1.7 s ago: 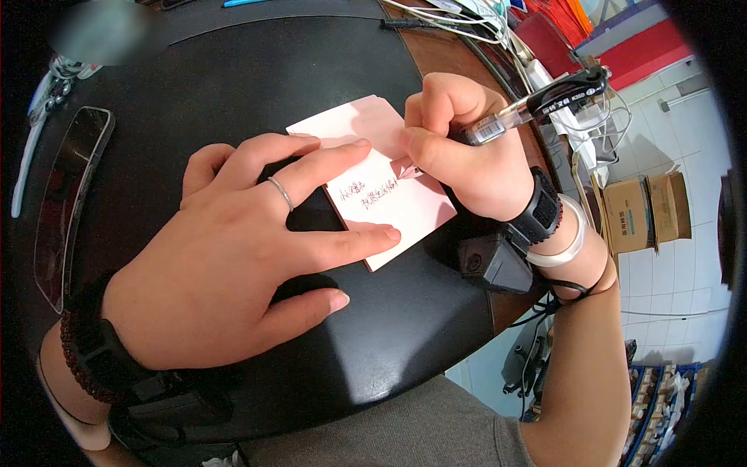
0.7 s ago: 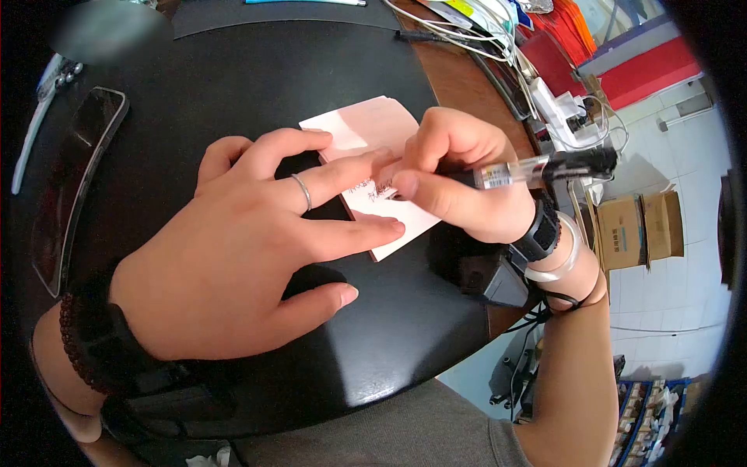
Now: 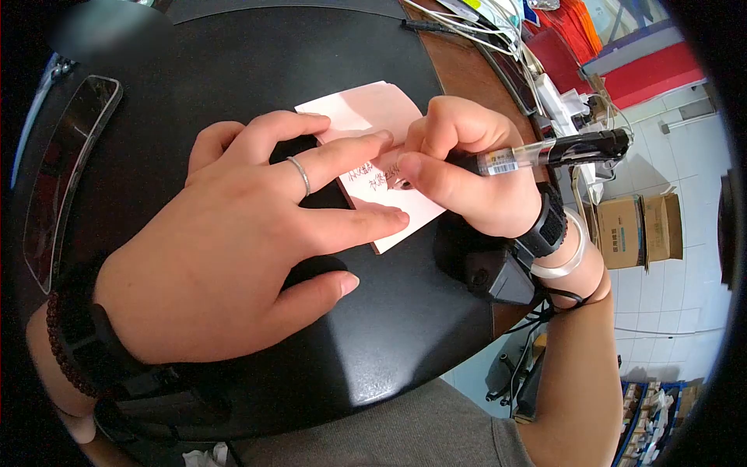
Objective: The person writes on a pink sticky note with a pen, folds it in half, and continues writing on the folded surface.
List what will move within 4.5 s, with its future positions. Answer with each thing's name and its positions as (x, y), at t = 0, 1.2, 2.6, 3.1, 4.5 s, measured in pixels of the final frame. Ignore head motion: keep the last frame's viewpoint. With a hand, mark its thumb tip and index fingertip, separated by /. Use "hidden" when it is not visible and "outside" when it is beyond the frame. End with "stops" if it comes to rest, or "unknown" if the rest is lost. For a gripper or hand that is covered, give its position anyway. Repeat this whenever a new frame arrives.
black and clear gel pen: (516, 158) (518, 154) (521, 149) (525, 143) (518, 142)
pink sticky note pad: hidden (375, 160) hidden (379, 158) (360, 150)
right hand: (402, 171)/(444, 174) (408, 169)/(446, 171) (411, 163)/(455, 165) (415, 152)/(456, 159) (389, 154)/(433, 159)

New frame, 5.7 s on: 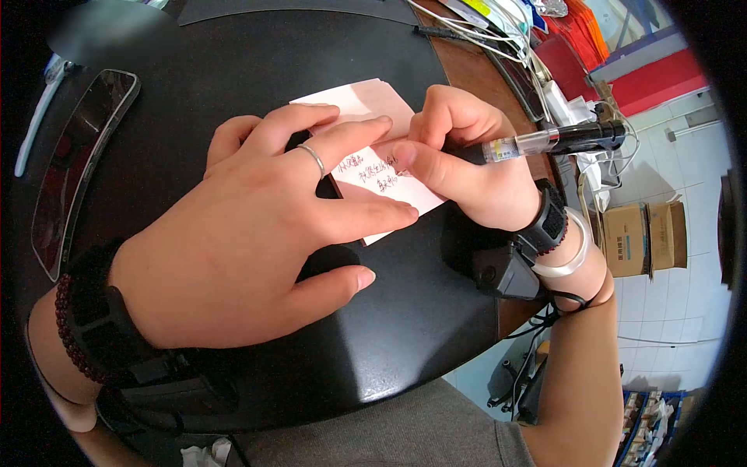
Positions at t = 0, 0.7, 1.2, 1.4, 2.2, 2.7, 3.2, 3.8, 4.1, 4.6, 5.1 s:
black and clear gel pen: (515, 147) (517, 147) (518, 143) (518, 142) (520, 142) (521, 142) (525, 133) (525, 142) (541, 148) (532, 145) (530, 150)
pink sticky note pad: (370, 158) (371, 157) (372, 157) (372, 157) (372, 156) (371, 154) (370, 153) (375, 140) (373, 138) stops
right hand: (396, 155)/(434, 159) (399, 160)/(443, 162) (401, 154)/(442, 157) (400, 155)/(444, 160) (403, 152)/(447, 157) (402, 153)/(446, 157) (421, 132)/(452, 142) (407, 153)/(452, 165) (431, 138)/(436, 151) (412, 152)/(430, 169) (414, 158)/(453, 163)

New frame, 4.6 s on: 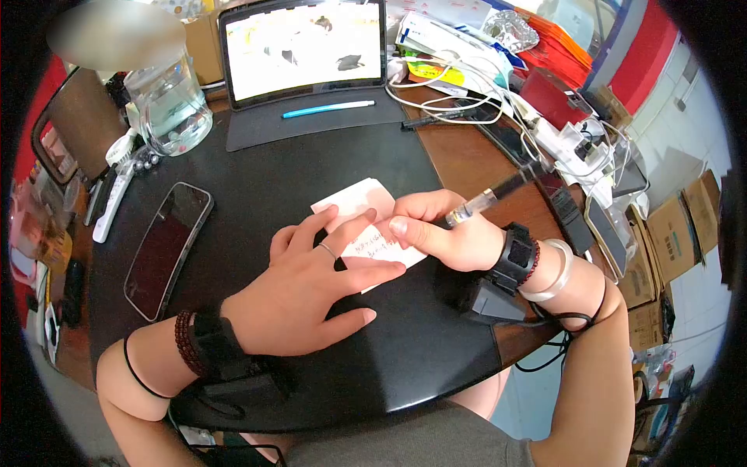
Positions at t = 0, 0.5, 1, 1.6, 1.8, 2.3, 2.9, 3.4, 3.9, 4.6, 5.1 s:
black and clear gel pen: (474, 207) (472, 212) (467, 205) (463, 209) (461, 209) (463, 207) (464, 205) (467, 201) (466, 199) (466, 200) (475, 190)
left hand: (363, 318)/(392, 274) (360, 317)/(392, 273) (355, 312)/(391, 273) (349, 311)/(386, 275) stops
right hand: (387, 236)/(404, 243) (390, 239)/(419, 236) (390, 234)/(422, 232) (389, 236)/(421, 233) (388, 236)/(420, 233) (390, 235)/(422, 232) (394, 236)/(421, 229) (395, 230)/(430, 227) (392, 229)/(427, 226) (393, 231)/(429, 228) (397, 215)/(430, 218)

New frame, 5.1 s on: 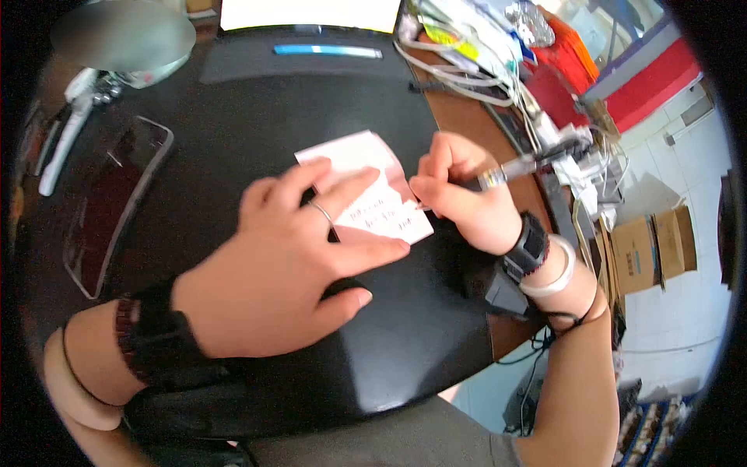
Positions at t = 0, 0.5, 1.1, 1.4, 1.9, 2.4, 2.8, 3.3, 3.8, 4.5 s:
black and clear gel pen: (507, 173) (498, 193) (493, 185) (490, 183) (491, 182) (492, 192) (488, 195) (489, 191) (489, 191) (494, 186)
left hand: (349, 299)/(391, 254) (351, 293)/(389, 240) (337, 286)/(380, 237) (335, 286)/(378, 237) (332, 289)/(376, 237) (334, 292)/(374, 246) stops
right hand: (410, 184)/(447, 194) (404, 207)/(433, 205) (399, 195)/(435, 202) (395, 194)/(432, 201) (396, 191)/(434, 198) (399, 204)/(435, 207) (395, 213)/(429, 211) (398, 210)/(434, 208) (398, 211)/(435, 209) (403, 205)/(438, 205)

